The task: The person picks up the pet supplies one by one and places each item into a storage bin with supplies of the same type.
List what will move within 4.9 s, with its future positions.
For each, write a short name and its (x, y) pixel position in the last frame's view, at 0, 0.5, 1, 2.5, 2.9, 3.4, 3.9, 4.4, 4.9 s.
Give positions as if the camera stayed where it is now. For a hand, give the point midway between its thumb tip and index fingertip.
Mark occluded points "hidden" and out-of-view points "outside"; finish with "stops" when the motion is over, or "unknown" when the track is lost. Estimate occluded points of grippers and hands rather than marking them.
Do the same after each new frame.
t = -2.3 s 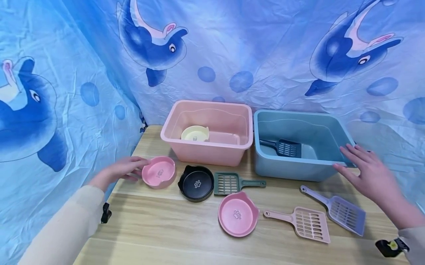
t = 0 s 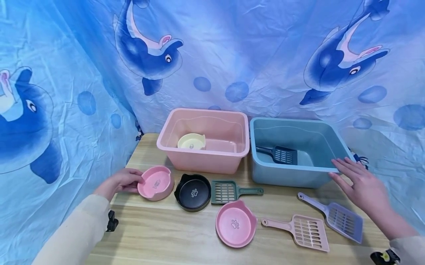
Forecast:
pink cat-ear pet bowl: (156, 183) (147, 178) (139, 162) (215, 131) (219, 137) (222, 141) (223, 147) stops
left hand: (138, 181) (129, 172) (125, 151) (206, 118) (211, 125) (214, 129) (216, 131) (215, 123) (193, 107)

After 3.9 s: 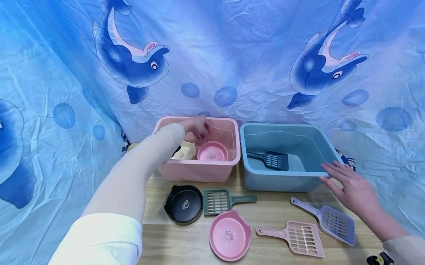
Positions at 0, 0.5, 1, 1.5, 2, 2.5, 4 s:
left hand: (205, 137) (203, 130) (178, 115) (122, 144) (137, 181) (158, 193) (170, 196)

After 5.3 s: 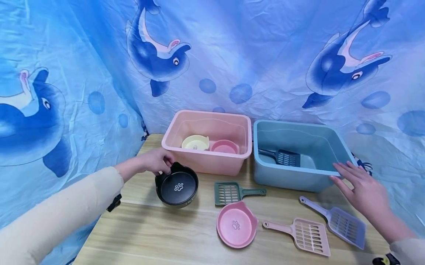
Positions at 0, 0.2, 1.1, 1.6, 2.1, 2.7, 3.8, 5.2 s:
black cat-ear pet bowl: (178, 186) (173, 181) (188, 125) (195, 127) (195, 136) (195, 140) stops
left hand: (166, 171) (162, 164) (180, 107) (189, 109) (190, 120) (192, 126) (187, 120) (195, 181)

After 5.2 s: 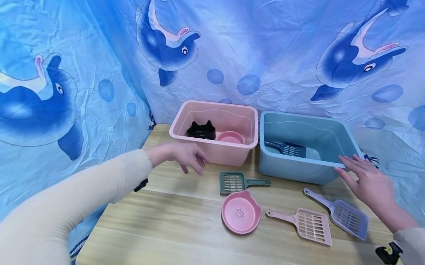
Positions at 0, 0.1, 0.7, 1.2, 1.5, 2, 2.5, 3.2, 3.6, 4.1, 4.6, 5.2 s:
pink cat-ear pet bowl: (240, 213) (240, 213) (240, 213) (240, 213) (240, 214) (240, 214) (241, 215) (239, 214) (238, 206) (234, 182) (232, 150) (226, 122)
left hand: (202, 170) (209, 175) (225, 194) (228, 201) (229, 203) (230, 204) (229, 203) (228, 201) (228, 190) (226, 164) (223, 131) (221, 105)

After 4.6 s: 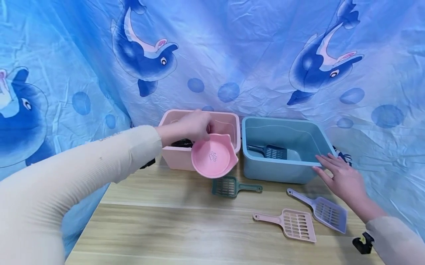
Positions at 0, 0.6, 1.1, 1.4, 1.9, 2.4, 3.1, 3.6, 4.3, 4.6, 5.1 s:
pink cat-ear pet bowl: (214, 156) (207, 129) (207, 129) (210, 136) (214, 142) stops
left hand: (204, 138) (202, 112) (202, 115) (205, 124) (206, 130) (209, 128) (198, 110) (175, 113) (169, 140) (168, 143) (168, 147)

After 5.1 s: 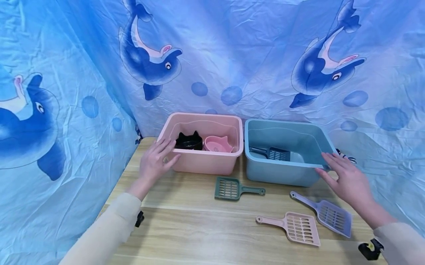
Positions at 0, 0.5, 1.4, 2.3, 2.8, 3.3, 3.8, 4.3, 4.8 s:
green litter scoop: (234, 189) (234, 189) (234, 189) (234, 189) (234, 187) (231, 187) (230, 188) (237, 188) (264, 170)
right hand: (318, 164) (310, 168) (278, 185) (266, 184) (265, 186) (256, 188) (255, 186) (267, 183) (301, 162)

